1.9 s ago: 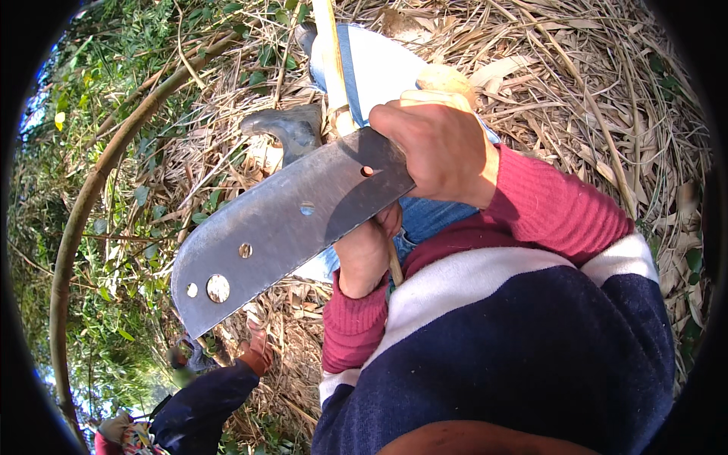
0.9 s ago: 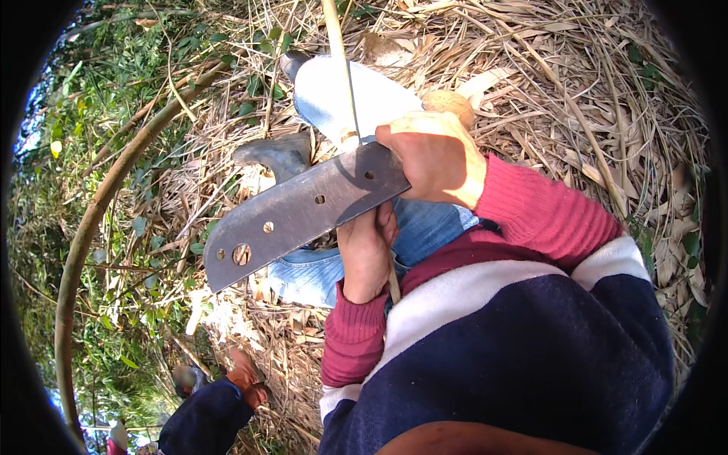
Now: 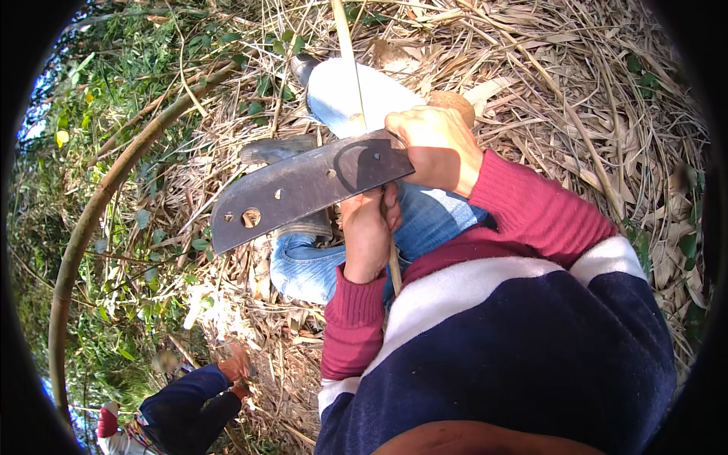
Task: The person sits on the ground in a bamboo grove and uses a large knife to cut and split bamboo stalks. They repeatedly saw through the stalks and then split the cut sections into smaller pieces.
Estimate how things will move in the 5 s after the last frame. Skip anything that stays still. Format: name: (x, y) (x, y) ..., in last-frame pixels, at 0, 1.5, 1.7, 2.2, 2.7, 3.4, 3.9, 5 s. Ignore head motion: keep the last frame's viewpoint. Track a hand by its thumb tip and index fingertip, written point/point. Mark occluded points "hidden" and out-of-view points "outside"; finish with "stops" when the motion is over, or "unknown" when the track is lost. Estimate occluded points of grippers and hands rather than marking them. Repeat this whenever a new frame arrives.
large knife with holes in the blade and wooden handle: (330, 180) (309, 205) (291, 199) (296, 223) (315, 210) (299, 220) (309, 212) (301, 211)
long thin bamboo stalk: (348, 63) (302, 70) (294, 70) (283, 85) (293, 84) (286, 84) (287, 89) (284, 82)
left hand: (371, 171)/(389, 181) (360, 192)/(373, 198) (335, 183)/(360, 193) (343, 198)/(363, 202) (359, 193)/(368, 193) (352, 198)/(362, 192) (357, 186)/(364, 179) (355, 191)/(369, 193)
right hand: (389, 156)/(400, 135) (366, 151)/(367, 129) (358, 166)/(365, 141) (361, 168)/(363, 150) (364, 147)/(358, 127) (359, 156)/(361, 137) (356, 162)/(360, 137) (362, 154)/(362, 138)

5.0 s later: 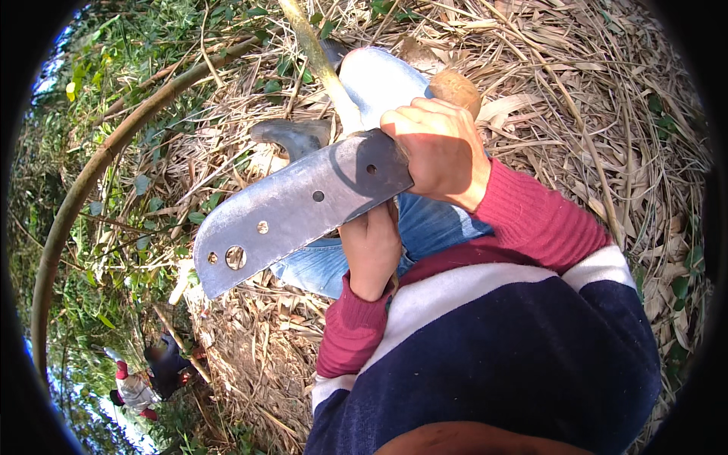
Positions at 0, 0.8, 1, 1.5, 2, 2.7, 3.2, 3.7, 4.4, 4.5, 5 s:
large knife with holes in the blade and wooden handle: (318, 198) (332, 196) (326, 188) (314, 211) (329, 207) (301, 193) (311, 189) (295, 200) (298, 192) (310, 191) (438, 48)
long thin bamboo stalk: (320, 63) (325, 58) (330, 55) (312, 65) (314, 69) (299, 53) (296, 56) (282, 62) (280, 69) (287, 71) (311, 27)
left hand: (376, 185)/(389, 190) (379, 183)/(393, 184) (369, 180)/(390, 176) (379, 191)/(386, 184) (380, 194)/(391, 199) (371, 178)/(382, 182) (366, 177)/(375, 182) (350, 180)/(366, 183) (352, 178)/(365, 185) (355, 180)/(370, 190) (302, 140)/(294, 141)
right hand: (389, 149)/(392, 133) (392, 147)/(397, 123) (396, 162)/(407, 133) (381, 164)/(392, 140) (387, 139)/(383, 119) (376, 152)/(390, 132) (372, 129)/(375, 110) (377, 151)/(380, 135) (367, 143)/(370, 117) (374, 135)/(373, 112) (475, 100)/(485, 95)

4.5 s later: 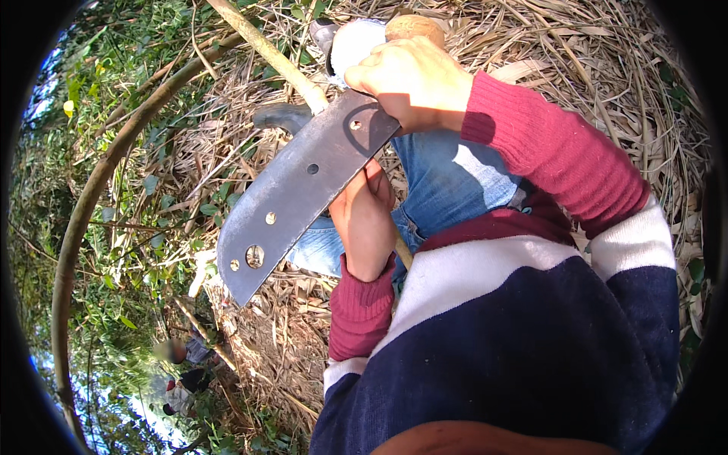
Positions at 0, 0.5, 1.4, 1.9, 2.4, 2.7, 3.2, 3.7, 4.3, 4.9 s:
large knife with holes in the blade and wooden handle: (313, 173) (425, 11) hidden hidden (486, 88) stops
long thin bamboo stalk: (271, 55) (292, 8) outside outside outside outside (418, 1) outside outside (358, 31)
left hand: (355, 159)/(371, 168) (296, 123)/(289, 124) (218, 92)/(192, 118) (221, 71)/(205, 97) (269, 76)/(259, 92) (291, 85)/(284, 98) (276, 119)/(271, 133) (275, 117)/(271, 131) (271, 110)/(269, 115) (289, 107)/(281, 122)
right hand: (371, 111)/(368, 86) (477, 67)/(488, 61) (238, 72)/(266, 27) (233, 53)/(261, 14) (333, 15)/outside (347, 25)/(376, 6) (334, 59)/(365, 38) (325, 51)/(350, 27) (325, 53)/(347, 25) (344, 48)/(373, 16)

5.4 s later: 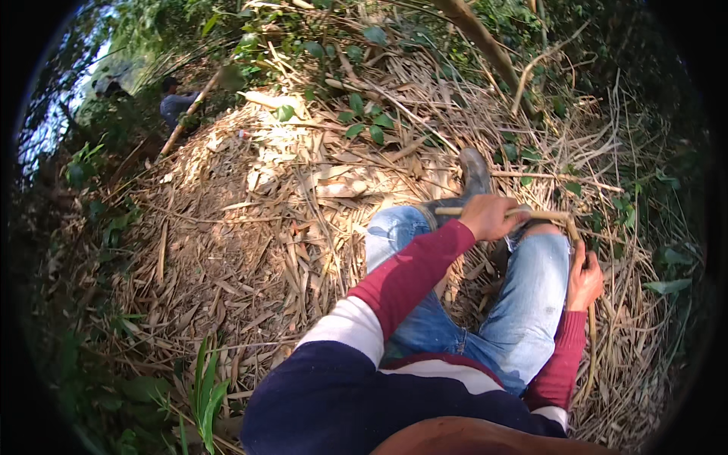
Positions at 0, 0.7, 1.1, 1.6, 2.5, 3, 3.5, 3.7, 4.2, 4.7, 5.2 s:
long thin bamboo stalk: (589, 290) (676, 250) (653, 243) (653, 263) (619, 230) (612, 237) (588, 248) (565, 273) (555, 297) stops
short bamboo piece: hidden hidden (541, 161) (551, 207) (592, 237) (590, 232) (571, 192) (564, 199) (524, 154) (512, 146) (459, 152)
left hand: (525, 211)/(509, 207) (544, 150)/(518, 140) (492, 133)/(499, 176) (528, 197)/(508, 187) (542, 218)/(535, 197) (534, 198)/(540, 182) (519, 170)/(513, 134) (505, 169)/(519, 165) (517, 197)/(516, 189) (504, 195)/(506, 188) (428, 126)/(450, 139)
right hand: (579, 239)/(579, 253) (636, 224)/(659, 229) (676, 220)/(644, 232) (655, 227)/(647, 230) (588, 231)/(586, 220) (585, 236)/(584, 217) (558, 253)/(569, 237) (542, 271)/(551, 262) (532, 288)/(540, 285) stops

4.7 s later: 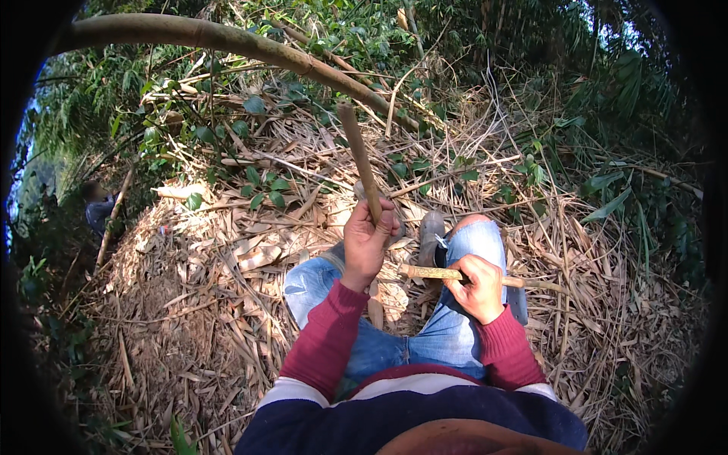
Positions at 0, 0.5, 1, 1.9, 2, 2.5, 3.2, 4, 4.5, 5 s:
long thin bamboo stalk: (483, 279) (477, 278) (480, 277) (432, 237) (415, 231) (408, 244) (381, 248) (254, 241) (446, 182) (433, 185)
short bamboo piece: (363, 168) (308, 191) (333, 152) (295, 242) stops
left hand: (386, 210)/(388, 203) (298, 176)/(315, 182) (340, 190)/(345, 188) (279, 217)/(284, 210) (267, 221)/(271, 214) (261, 220)/(270, 210) (247, 241)/(257, 237) (244, 277)/(253, 284) (420, 196)/(419, 188) (391, 208)/(389, 200)
right hand: (449, 277)/(457, 273) (449, 276)/(458, 273) (447, 273)/(457, 270) (511, 248)/(535, 232) (525, 244)/(543, 233) (537, 249)/(539, 241) (484, 270)/(470, 249) (504, 328)/(520, 318) (508, 325)/(520, 320) (506, 318)/(518, 315)

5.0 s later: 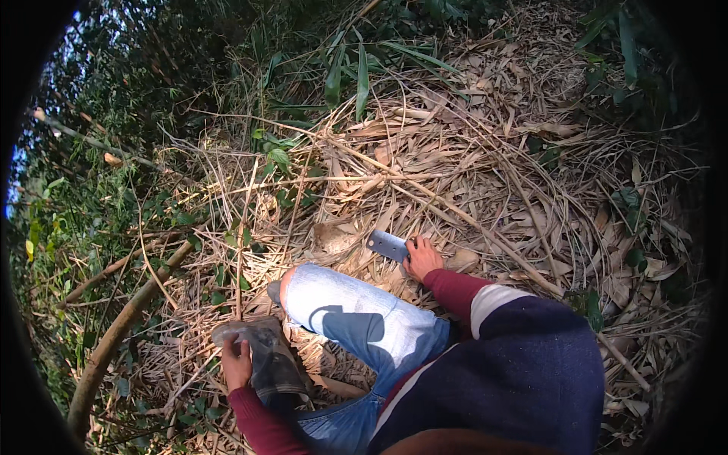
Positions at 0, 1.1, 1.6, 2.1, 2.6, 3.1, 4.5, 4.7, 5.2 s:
large knife with holes in the blade and wooden handle: (396, 249) (422, 239) hidden hidden hidden outside outside outside hidden
long thin bamboo stalk: (239, 284) outside outside outside outside outside hidden hidden hidden
left hand: (244, 341)/(237, 335) outside unknown
right hand: (408, 260)/(412, 245) (433, 255)/(438, 235) (426, 244)/(424, 226) (406, 226)/(407, 202) (339, 200)/(345, 162) (217, 403)/(200, 402) outside outside outside

